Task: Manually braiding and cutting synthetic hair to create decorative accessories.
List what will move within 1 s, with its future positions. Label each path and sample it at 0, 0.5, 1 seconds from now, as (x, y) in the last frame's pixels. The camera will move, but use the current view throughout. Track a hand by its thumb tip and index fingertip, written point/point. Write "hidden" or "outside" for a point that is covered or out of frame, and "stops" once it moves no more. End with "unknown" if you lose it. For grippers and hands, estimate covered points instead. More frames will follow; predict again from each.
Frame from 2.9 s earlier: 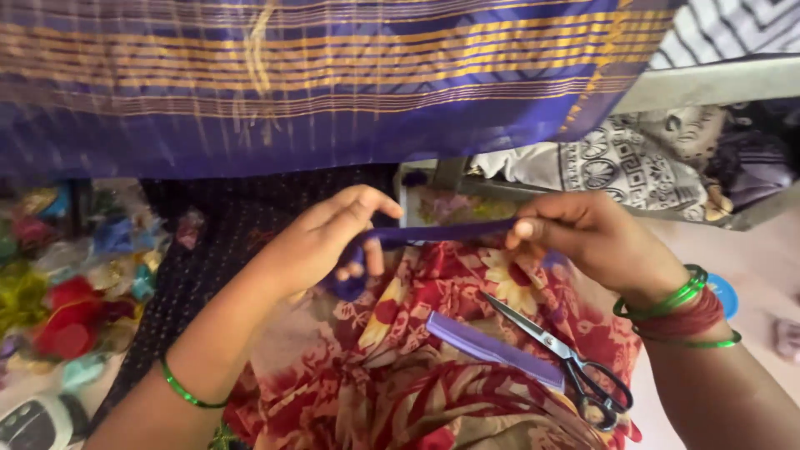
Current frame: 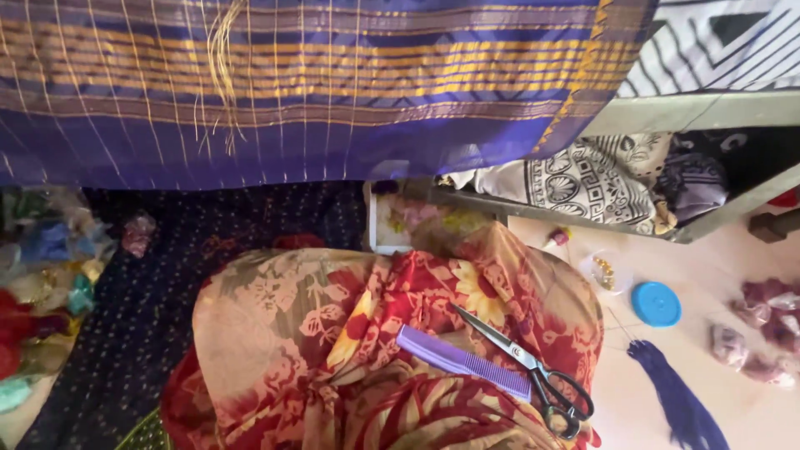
thick purple synthetic hair bundle: hidden (270, 301) (298, 341)
left hand: (67, 210)/(53, 208) (273, 346)/(260, 307) (240, 398)/(225, 372)

